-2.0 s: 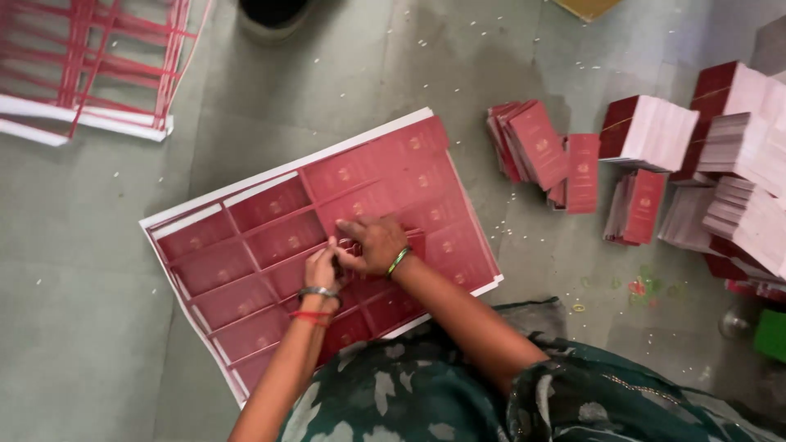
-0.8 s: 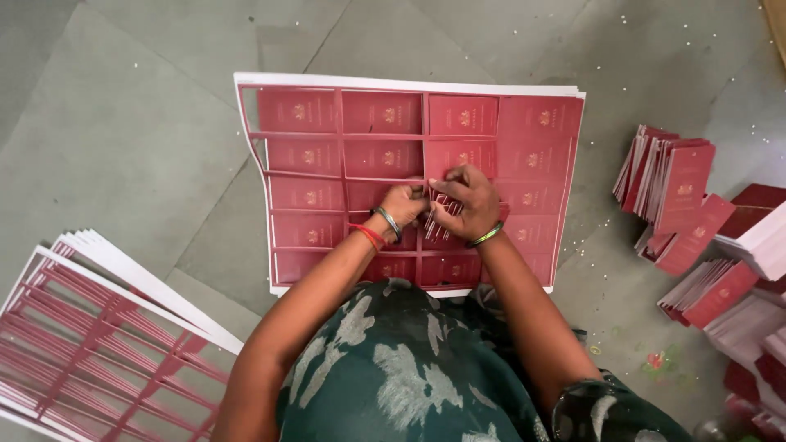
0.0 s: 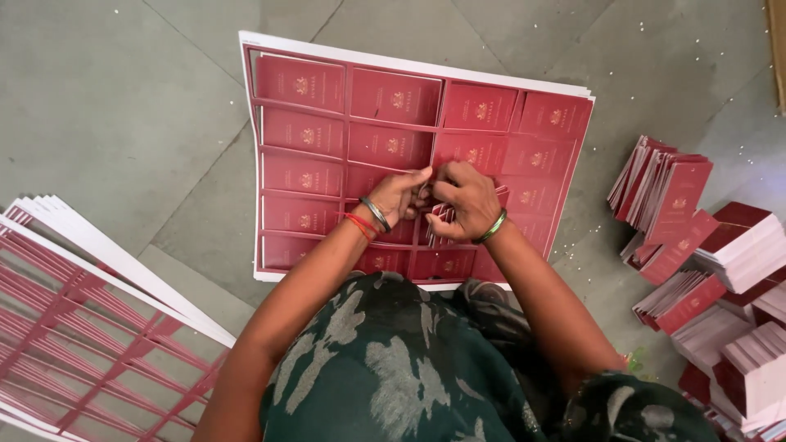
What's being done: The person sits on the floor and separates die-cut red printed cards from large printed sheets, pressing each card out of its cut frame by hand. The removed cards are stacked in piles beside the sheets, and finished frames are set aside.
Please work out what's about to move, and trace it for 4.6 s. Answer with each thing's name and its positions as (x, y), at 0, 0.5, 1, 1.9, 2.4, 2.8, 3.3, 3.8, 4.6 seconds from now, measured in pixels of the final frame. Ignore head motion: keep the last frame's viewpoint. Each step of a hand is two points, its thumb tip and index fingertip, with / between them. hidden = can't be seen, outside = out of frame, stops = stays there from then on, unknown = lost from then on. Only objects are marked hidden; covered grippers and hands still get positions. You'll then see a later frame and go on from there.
red die-cut card sheets with white border: (411, 166) (402, 176) (407, 176) (423, 177) stops
small stack of red cards: (457, 217) (471, 206) (467, 199) (518, 195) (605, 274) (609, 290) stops
thin bunch of red cards: hidden hidden hidden (433, 190) (468, 199) (460, 201) (475, 191) (475, 200) (467, 211)
left hand: (428, 173)/(426, 184) (425, 168)/(440, 184) (428, 172)/(432, 194) (420, 191)/(406, 186) (458, 200)/(453, 188) (450, 198)/(452, 191) (452, 184)/(459, 192) (467, 203)/(476, 186) (462, 218)/(468, 200)
right hand: (429, 218)/(436, 193) (447, 212)/(468, 195) (421, 223)/(438, 197) (458, 189)/(494, 191) (591, 251)/(615, 261) (510, 198)/(520, 169) (501, 205)/(517, 178) (501, 192)/(512, 181) (498, 194)/(491, 203)

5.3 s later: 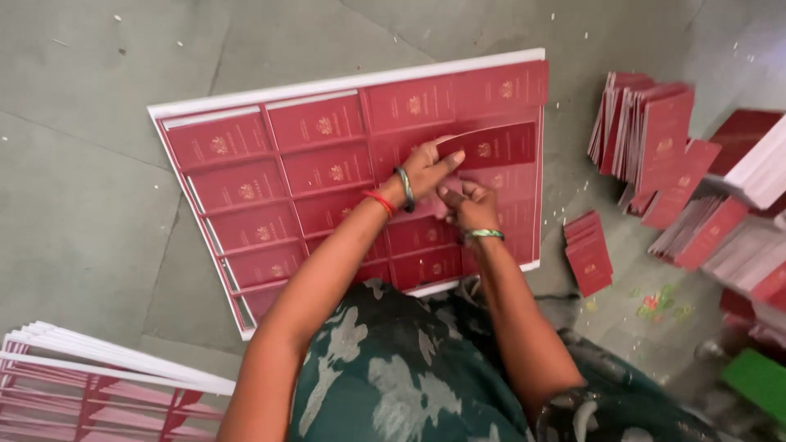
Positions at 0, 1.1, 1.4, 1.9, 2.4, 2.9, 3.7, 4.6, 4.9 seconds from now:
red die-cut card sheets with white border: (366, 184) (366, 189) (339, 189) (339, 189) (339, 189) (339, 189) (333, 193) (331, 191) (337, 187)
thin bunch of red cards: (436, 200) (475, 198) (445, 178) (362, 200) (379, 224) (572, 249) (573, 256) stops
fanned bunch of red cards: hidden hidden hidden hidden hidden hidden hidden (383, 173) (392, 196)
left hand: (461, 154)/(468, 146) (451, 159)/(455, 150) (415, 210)/(427, 191) (353, 195)/(330, 147) (364, 197)/(373, 194) (330, 135)/(325, 121) (351, 124)/(361, 145) (358, 128)/(380, 145) (358, 127)/(377, 143)
right hand: (441, 189)/(442, 192) (484, 198)/(485, 184) (462, 173)/(469, 164) (381, 203)/(397, 183) (390, 228)/(376, 201) (587, 243)/(588, 232) (390, 166)/(379, 130) (398, 169)/(379, 160) (400, 194)/(390, 189)

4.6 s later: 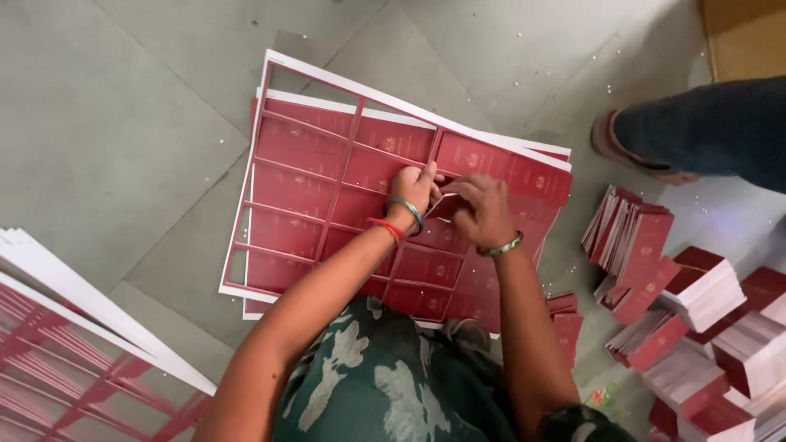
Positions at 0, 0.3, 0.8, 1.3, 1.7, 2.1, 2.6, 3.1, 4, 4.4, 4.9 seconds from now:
red die-cut card sheets with white border: (391, 203) (396, 201) (395, 189) (397, 191) (401, 205) (405, 199) (402, 199) (408, 199) stops
fanned bunch of red cards: (457, 196) (451, 221) (462, 195) (470, 186) (462, 193) (464, 191) (473, 201) (463, 161) (481, 206) (493, 211) (485, 147)
left hand: (432, 157)/(442, 178) (433, 156)/(440, 176) (434, 162)/(437, 174) (457, 182)/(450, 172) (440, 193)/(442, 194) (453, 188)/(443, 181) (471, 206)/(469, 204) (468, 150)/(464, 141) (436, 122)/(431, 110) (458, 101)/(453, 110) (449, 103)/(438, 122)
right hand: (469, 198)/(458, 184) (458, 221)/(450, 215) (463, 201)/(465, 184) (463, 199)/(484, 165) (439, 214)/(511, 171) (441, 209)/(513, 170) (456, 204)/(516, 169) (450, 202)/(517, 166) (513, 188)/(508, 173) (522, 186)/(510, 171) (519, 151)/(527, 132)

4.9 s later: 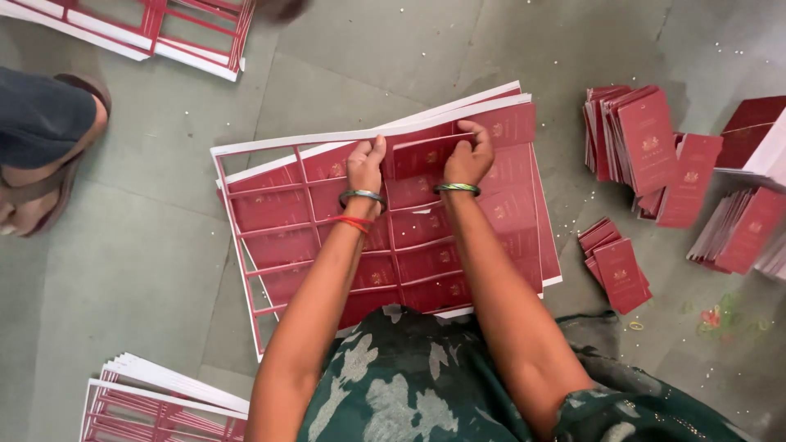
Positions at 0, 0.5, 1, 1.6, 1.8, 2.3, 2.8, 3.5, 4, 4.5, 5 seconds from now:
red die-cut card sheets with white border: (387, 227) (386, 218) (380, 222) (372, 245) (377, 245) (359, 253) (371, 230) (366, 225) (370, 227) (366, 226) (372, 218)
fanned bunch of red cards: (432, 155) (428, 151) (408, 162) (446, 168) (472, 174) (486, 174) (487, 153) (504, 127) (487, 137) (472, 145) (505, 124)
left hand: (379, 134)/(377, 155) (417, 163)/(408, 145) (375, 139)/(386, 153) (369, 147)/(381, 165) (375, 152)/(384, 161) (371, 195)/(342, 187) (436, 143)/(423, 136) (429, 122)/(439, 145) (420, 126)/(437, 139) (431, 138)/(439, 137) (435, 140)/(436, 136)
right hand: (465, 143)/(463, 124) (462, 138)/(461, 126) (399, 151)/(392, 135) (441, 160)/(443, 158) (480, 167)/(464, 157) (471, 169)/(459, 152) (478, 150)/(469, 139) (490, 124)/(479, 112) (471, 142)/(466, 140) (489, 130)/(474, 123) (515, 128)/(499, 108)

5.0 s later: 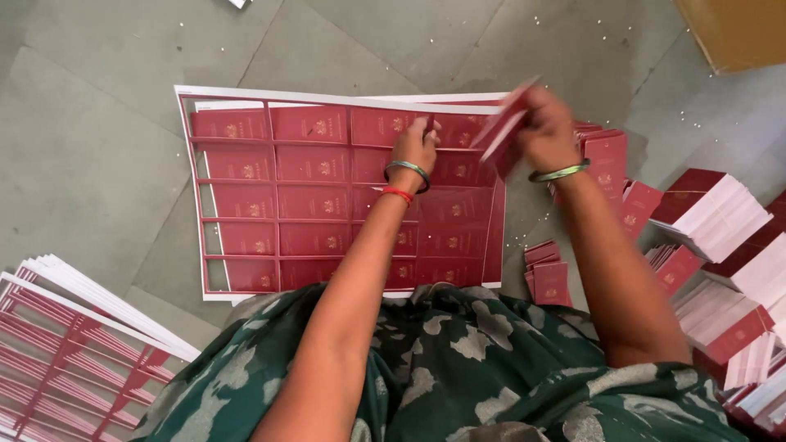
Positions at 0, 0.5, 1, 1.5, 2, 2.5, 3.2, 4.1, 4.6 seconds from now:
fanned bunch of red cards: (507, 129) (476, 173) (469, 176) (469, 171) (468, 176) (479, 181) (471, 198) (469, 210) (463, 210)
left hand: (431, 129)/(434, 126) (424, 155)/(422, 158) (420, 141)/(423, 166) (425, 136)/(441, 157) (427, 135)/(440, 156) (419, 135)/(431, 146) (424, 167)/(417, 168) (419, 176)/(422, 197) (422, 183)/(430, 200)
right hand: (516, 136)/(506, 110) (485, 170)/(462, 143) (481, 168)/(455, 145) (475, 168)/(449, 148) (470, 170)/(456, 163) (496, 169)/(484, 158) (474, 194)/(458, 178) (477, 201)/(450, 171) (473, 203)/(443, 180)

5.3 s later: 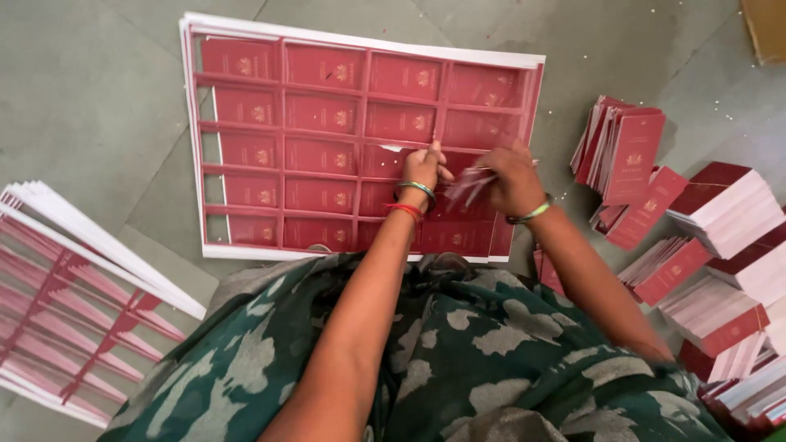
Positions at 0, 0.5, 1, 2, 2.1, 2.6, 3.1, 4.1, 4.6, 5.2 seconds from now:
red die-cut card sheets with white border: (362, 147) (355, 145) (365, 145) (359, 141) (361, 139) (355, 140) (339, 139) (327, 127) (339, 128) (330, 112)
fanned bunch of red cards: (476, 184) (480, 213) (473, 218) (478, 219) (514, 192) (479, 228) (467, 213) (478, 219) (491, 244) (527, 205)
left hand: (434, 143)/(443, 162) (444, 150)/(438, 163) (446, 157)/(437, 170) (445, 178)/(443, 163) (445, 177)/(442, 162) (439, 167)/(428, 147) (432, 201)/(427, 217) (411, 182)/(425, 196) (409, 182)/(421, 196) (430, 204)/(415, 206)
right hand: (491, 173)/(485, 163) (501, 213)/(474, 175) (473, 217)/(450, 188) (492, 213)/(484, 202) (510, 199)/(513, 181) (485, 228)/(471, 201) (478, 213)/(468, 184) (464, 233)/(456, 226) (498, 246)/(491, 237) (529, 203)/(542, 182)

